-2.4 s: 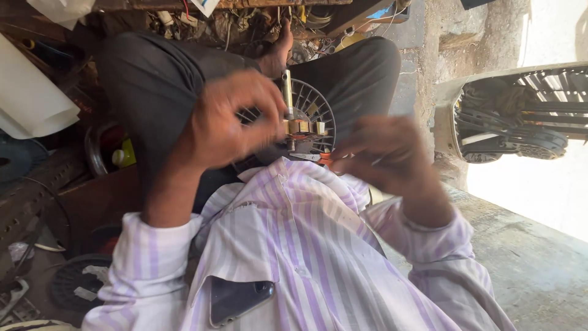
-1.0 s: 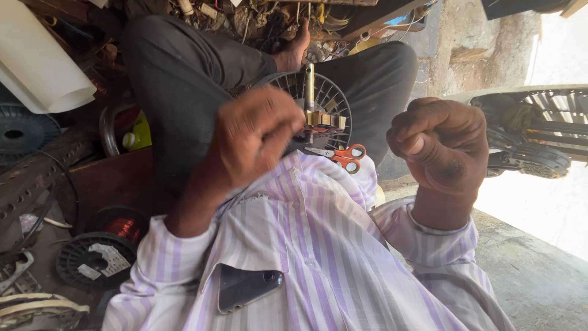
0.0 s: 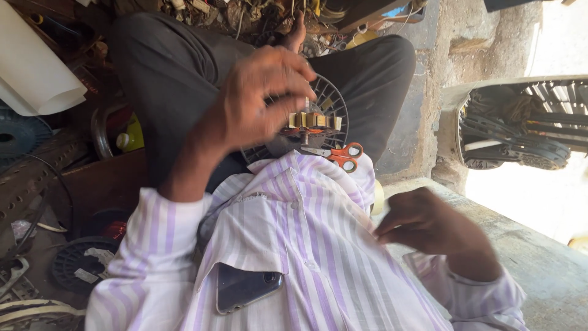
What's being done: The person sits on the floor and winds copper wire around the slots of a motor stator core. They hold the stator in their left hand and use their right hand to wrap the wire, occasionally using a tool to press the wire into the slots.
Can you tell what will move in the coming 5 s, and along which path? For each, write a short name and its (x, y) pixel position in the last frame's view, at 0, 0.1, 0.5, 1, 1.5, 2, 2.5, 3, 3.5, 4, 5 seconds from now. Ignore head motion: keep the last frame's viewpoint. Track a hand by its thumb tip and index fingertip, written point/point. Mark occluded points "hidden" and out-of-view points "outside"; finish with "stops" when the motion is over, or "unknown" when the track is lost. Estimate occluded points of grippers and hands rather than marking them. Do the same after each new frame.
motor stator core with shaft: (307, 120) (308, 120) (309, 122) (316, 107) (335, 118) (323, 119) (320, 117) (301, 116) (311, 115) (314, 113) (328, 113)
left hand: (312, 108)/(308, 102) (321, 130)/(318, 127) (318, 144)/(319, 135) (336, 131)/(343, 123) (337, 135)/(345, 119) (318, 130)/(324, 117) (311, 134)/(324, 118) (309, 91)/(310, 85) (308, 139)/(312, 131) (328, 91)/(318, 86) (329, 159)/(328, 146)
right hand: (385, 239)/(385, 235) (420, 216)/(420, 209) (369, 43)/(377, 37) (348, 27)/(358, 13) (354, 109)/(340, 93) (341, 127)/(324, 114) (334, 124)/(321, 117) (324, 127)/(324, 112) (347, 119)/(346, 113) (334, 64)/(334, 58) (403, 96)/(419, 88)

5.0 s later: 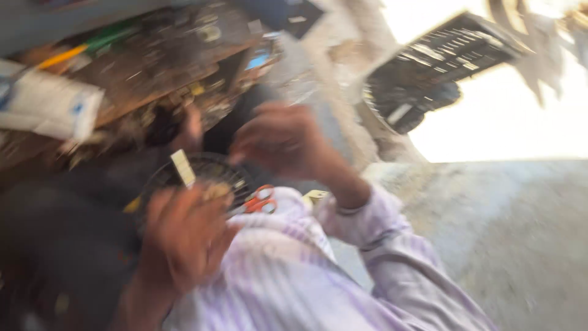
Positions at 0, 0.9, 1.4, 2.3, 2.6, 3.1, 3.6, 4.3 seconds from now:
motor stator core with shaft: (200, 196) (198, 199) (191, 203) (187, 202) (184, 204) (182, 206) (182, 201) (188, 205)
thin white wire guide tube: hidden hidden hidden hidden (232, 190) (216, 120) (218, 130) (221, 142)
left hand: (224, 231)/(216, 222) (192, 233)/(196, 226) (212, 228)/(206, 213) (192, 209)/(189, 205) (185, 181)/(180, 171) (187, 165)/(175, 158) (188, 179)/(177, 177) (189, 176)/(184, 169)
right hand: (234, 159)/(238, 149) (243, 214)/(236, 208) (225, 190)/(219, 187) (201, 163)/(198, 158) (225, 211)/(223, 209) (206, 180)/(200, 177) (204, 152)/(204, 149) (209, 188)/(211, 186)

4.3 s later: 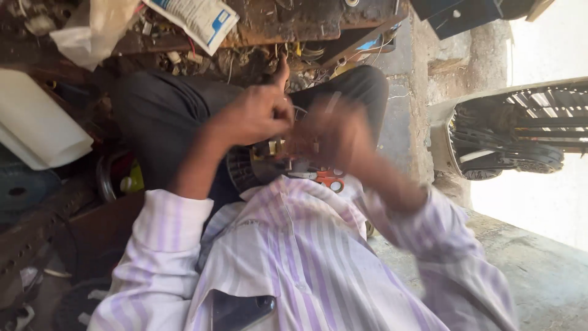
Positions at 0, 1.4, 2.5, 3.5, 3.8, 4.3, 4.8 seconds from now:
thin white wire guide tube: (333, 103) (375, 128) (337, 158) hidden hidden hidden hidden
left hand: (296, 121)/(295, 113) (283, 155)/(286, 145) (292, 130)/(295, 123) (270, 149)/(254, 106) (278, 131)/(272, 120) (266, 158)/(251, 120) (284, 155)/(283, 146)
right hand: (301, 141)/(304, 140) (316, 165)/(314, 159) (309, 173)/(306, 167) (306, 145)/(293, 132) (309, 132)/(292, 125) (290, 162)/(286, 136) (312, 146)/(302, 139)

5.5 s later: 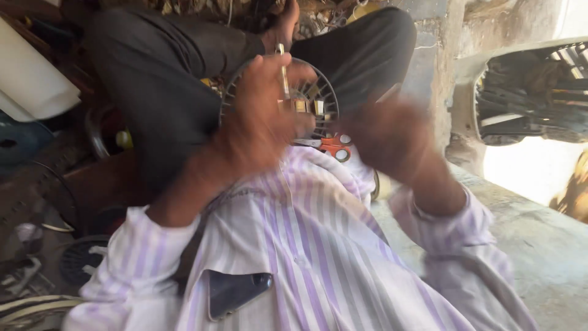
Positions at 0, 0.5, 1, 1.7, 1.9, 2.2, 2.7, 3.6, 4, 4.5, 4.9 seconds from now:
motor stator core with shaft: (289, 107) (281, 120) (279, 116) (288, 114) (288, 103) (283, 114) (284, 114) (284, 117) (287, 118) (285, 115) (291, 114)
thin white wire guide tube: (388, 94) (336, 133) (333, 89) (350, 126) (342, 117) (330, 103) hidden hidden hidden (342, 58) hidden
left hand: (290, 114)/(298, 103) (299, 96)/(305, 83) (293, 90)/(293, 80) (291, 97)/(294, 91) (286, 120)/(292, 109) (298, 95)/(299, 87) (306, 86)/(292, 72) (293, 137)/(296, 122) (292, 99)/(295, 87) (305, 84)/(302, 38) (286, 115)/(285, 109)
right hand: (328, 125)/(326, 118) (316, 144)/(314, 144) (312, 123)/(308, 115) (315, 144)/(313, 141) (319, 79)/(318, 74) (308, 133)/(314, 124) (312, 90)/(312, 87) (327, 102)/(330, 94) (315, 141)/(316, 139) (303, 104)/(307, 99) (317, 68)/(320, 62)

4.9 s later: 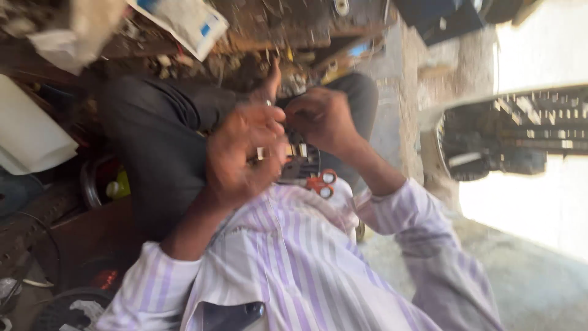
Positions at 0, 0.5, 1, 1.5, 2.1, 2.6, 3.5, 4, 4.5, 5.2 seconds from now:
thin white wire guide tube: hidden hidden hidden hidden hidden (314, 121) (337, 129) (350, 134) hidden hidden
left hand: (271, 153)/(269, 148) (269, 175)/(277, 163) (300, 168)/(305, 149) (283, 124)/(271, 116) (276, 162)/(280, 154) (282, 127)/(280, 119) (271, 164)/(275, 155) (276, 146)/(282, 146) (275, 128)/(273, 122) (283, 141)/(279, 140)
right hand: (294, 116)/(297, 112) (312, 170)/(309, 167) (285, 121)/(285, 114) (285, 117)/(283, 106) (306, 151)/(307, 145) (290, 155)/(292, 147) (300, 125)/(301, 120) (301, 162)/(305, 155) (304, 92)/(311, 86) (288, 107)/(290, 100)

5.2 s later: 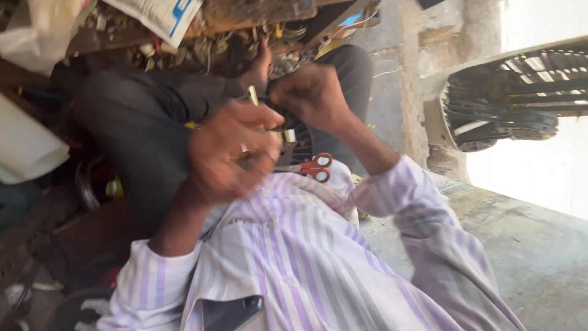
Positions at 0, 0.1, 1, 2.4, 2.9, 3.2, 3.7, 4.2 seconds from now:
left hand: (269, 135)/(264, 134) (271, 103)/(257, 100) (277, 108)/(266, 104) (261, 149)/(266, 136) (261, 144)/(264, 134) (260, 109)/(250, 107) (259, 149)/(259, 145) (264, 161)/(264, 146)
right hand: (275, 95)/(276, 87) (274, 75)/(277, 71) (281, 63)/(283, 57) (289, 107)/(288, 100) (294, 157)/(290, 151) (272, 93)/(270, 78) (282, 112)/(282, 108) (301, 132)/(297, 125)

